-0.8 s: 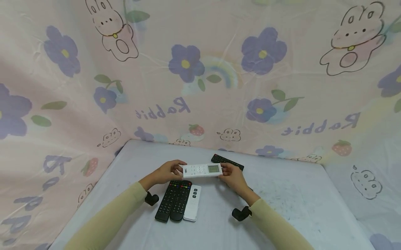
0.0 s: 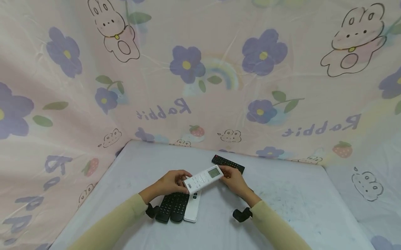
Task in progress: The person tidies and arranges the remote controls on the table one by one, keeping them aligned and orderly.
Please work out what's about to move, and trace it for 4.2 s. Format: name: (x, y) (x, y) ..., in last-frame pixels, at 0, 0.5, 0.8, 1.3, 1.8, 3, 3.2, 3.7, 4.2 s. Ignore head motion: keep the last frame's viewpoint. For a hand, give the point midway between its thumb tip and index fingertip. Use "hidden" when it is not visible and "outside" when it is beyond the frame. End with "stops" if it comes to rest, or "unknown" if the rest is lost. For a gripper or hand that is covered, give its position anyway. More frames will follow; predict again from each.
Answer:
white remote with LCD screen: (203, 179) (204, 188) (206, 191) (207, 198) (207, 200) (206, 205) stops
left hand: (192, 186) (195, 197) (198, 202) (201, 212) (203, 213) (204, 217) (203, 218) (208, 215) (214, 187)
right hand: (220, 173) (217, 178) (217, 179) (216, 182) (214, 184) (212, 189) (211, 190) (211, 190) (224, 186)

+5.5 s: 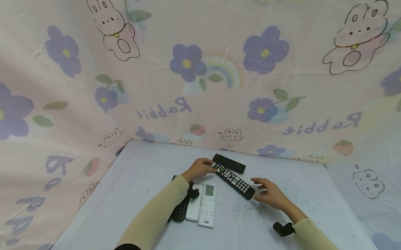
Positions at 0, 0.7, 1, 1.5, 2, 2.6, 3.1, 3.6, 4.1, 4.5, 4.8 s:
long black remote with white buttons: (234, 181) (234, 181) (234, 181) (234, 181) (234, 181) (234, 182) (234, 183) (233, 185) (233, 188) (231, 190) (230, 192)
right hand: (255, 189) (253, 192) (251, 192) (250, 192) (251, 192) (252, 193) (250, 196) (247, 199) (245, 205) (242, 208) (240, 210)

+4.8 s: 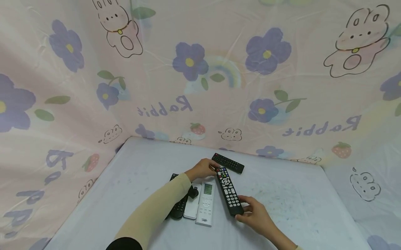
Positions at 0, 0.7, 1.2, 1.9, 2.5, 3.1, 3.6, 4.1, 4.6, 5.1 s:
long black remote with white buttons: (229, 191) (228, 193) (227, 194) (226, 197) (225, 198) (223, 200) (221, 201) stops
left hand: (220, 172) (222, 172) (223, 172) (223, 175) (222, 177) (222, 179) (221, 180) (221, 180) (219, 177) (213, 164)
right hand: (238, 209) (236, 211) (234, 212) (231, 215) (230, 217) (227, 220) (225, 222) (223, 223) (226, 219) (237, 194)

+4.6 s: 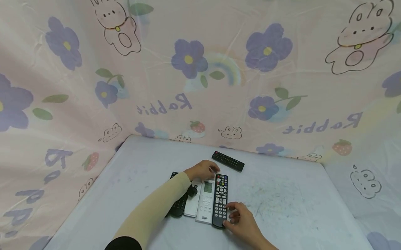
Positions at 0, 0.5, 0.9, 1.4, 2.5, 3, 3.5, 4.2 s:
left hand: (219, 175) (214, 162) (215, 157) (216, 157) (218, 157) (218, 156) (222, 155) (223, 158)
right hand: (226, 217) (237, 192) (242, 174) (244, 168) (242, 168) (244, 167) (248, 168) (249, 170)

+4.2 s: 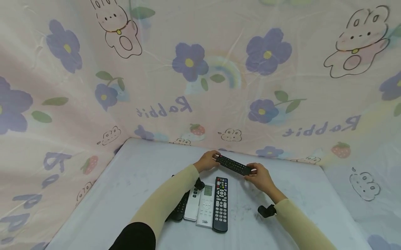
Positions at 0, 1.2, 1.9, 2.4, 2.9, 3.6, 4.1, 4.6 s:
short black remote with dark buttons: (234, 165) (236, 166) (236, 170) (235, 173) (237, 175) (240, 181) (241, 188) (239, 194)
left hand: (223, 161) (225, 160) (225, 163) (224, 165) (226, 166) (229, 171) (233, 174) (234, 179)
right hand: (249, 173) (249, 175) (249, 178) (248, 182) (248, 184) (248, 193) (246, 201) (245, 209)

